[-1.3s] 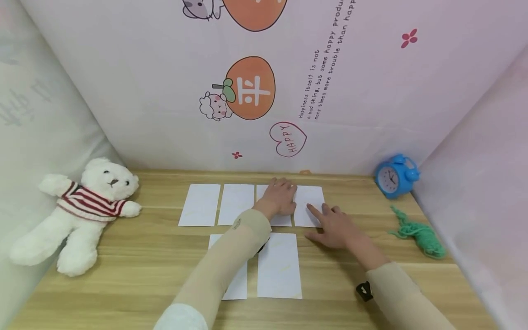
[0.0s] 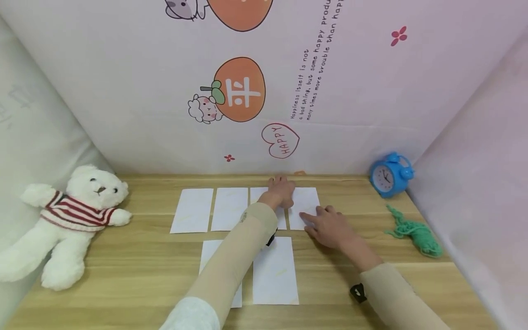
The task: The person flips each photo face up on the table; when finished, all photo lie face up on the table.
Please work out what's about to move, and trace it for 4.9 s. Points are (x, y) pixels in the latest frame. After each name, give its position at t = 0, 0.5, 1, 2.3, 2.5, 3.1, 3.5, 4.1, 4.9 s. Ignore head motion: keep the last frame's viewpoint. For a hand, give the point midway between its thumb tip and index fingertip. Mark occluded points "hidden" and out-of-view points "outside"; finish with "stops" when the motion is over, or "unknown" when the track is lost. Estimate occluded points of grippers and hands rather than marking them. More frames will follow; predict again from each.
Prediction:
right hand: (309, 221) (308, 222) (308, 221) (309, 227) (308, 228) (298, 220) (302, 220) (311, 209) (325, 217)

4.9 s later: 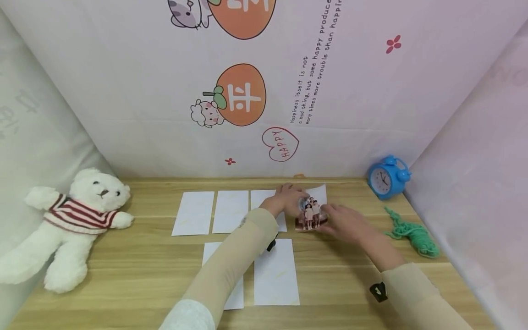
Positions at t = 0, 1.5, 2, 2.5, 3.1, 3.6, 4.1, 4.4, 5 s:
left hand: (311, 206) (308, 209) (289, 189) (267, 195) (268, 198) (265, 199) (265, 194) (265, 189) (266, 183)
right hand: (324, 218) (318, 225) (309, 216) (281, 221) (281, 224) (280, 224) (280, 225) (279, 226) (264, 220)

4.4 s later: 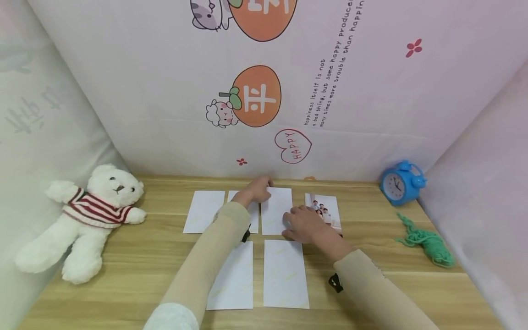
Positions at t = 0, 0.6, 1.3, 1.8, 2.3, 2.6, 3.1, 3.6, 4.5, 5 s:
left hand: (276, 191) (277, 184) (279, 178) (287, 180) (288, 188) (287, 192) (285, 202) (283, 205) (283, 205) (279, 200)
right hand: (290, 228) (275, 221) (276, 214) (281, 208) (287, 213) (289, 217) (286, 223) (285, 227) (282, 226) (281, 223)

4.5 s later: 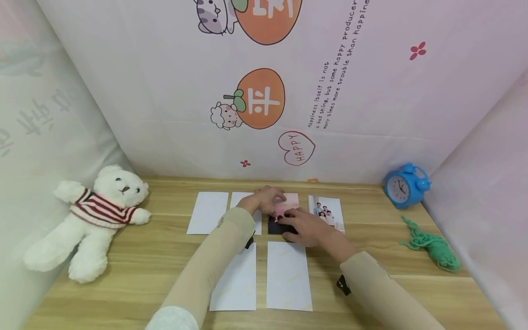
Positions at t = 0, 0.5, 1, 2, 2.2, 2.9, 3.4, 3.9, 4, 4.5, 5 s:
blue sunset landscape photo: (245, 213) (245, 213) (245, 213) (245, 213) (245, 213) (244, 211) (244, 207) (243, 207) (243, 207) (243, 201) (243, 198)
left hand: (286, 207) (282, 202) (260, 197) (247, 199) (246, 199) (244, 192) (245, 185) (244, 186) (245, 185) (241, 177) (248, 176)
right hand: (286, 228) (284, 224) (262, 227) (254, 230) (254, 230) (254, 229) (246, 224) (240, 225) (240, 225) (240, 222) (243, 213)

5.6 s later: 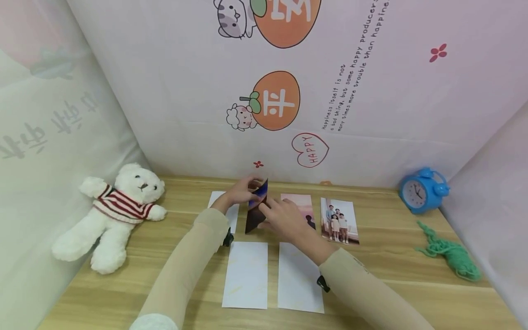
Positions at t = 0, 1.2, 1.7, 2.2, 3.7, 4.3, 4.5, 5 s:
left hand: (267, 189) (268, 208) (267, 208) (266, 207) (227, 200) (226, 198) (225, 196) (218, 188)
right hand: (265, 218) (267, 227) (266, 227) (264, 226) (233, 231) stops

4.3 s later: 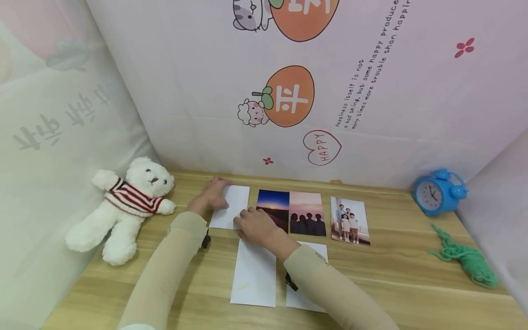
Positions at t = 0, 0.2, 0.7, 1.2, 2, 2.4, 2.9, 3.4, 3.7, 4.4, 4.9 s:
left hand: (235, 195) (234, 192) (227, 184) (227, 182) (229, 175) (233, 174) (235, 171) (239, 179) (241, 184) (237, 192) (234, 200)
right hand: (242, 227) (241, 227) (241, 227) (231, 220) (229, 217) (226, 217) (230, 214) (236, 217) (237, 221) (237, 227) (237, 227)

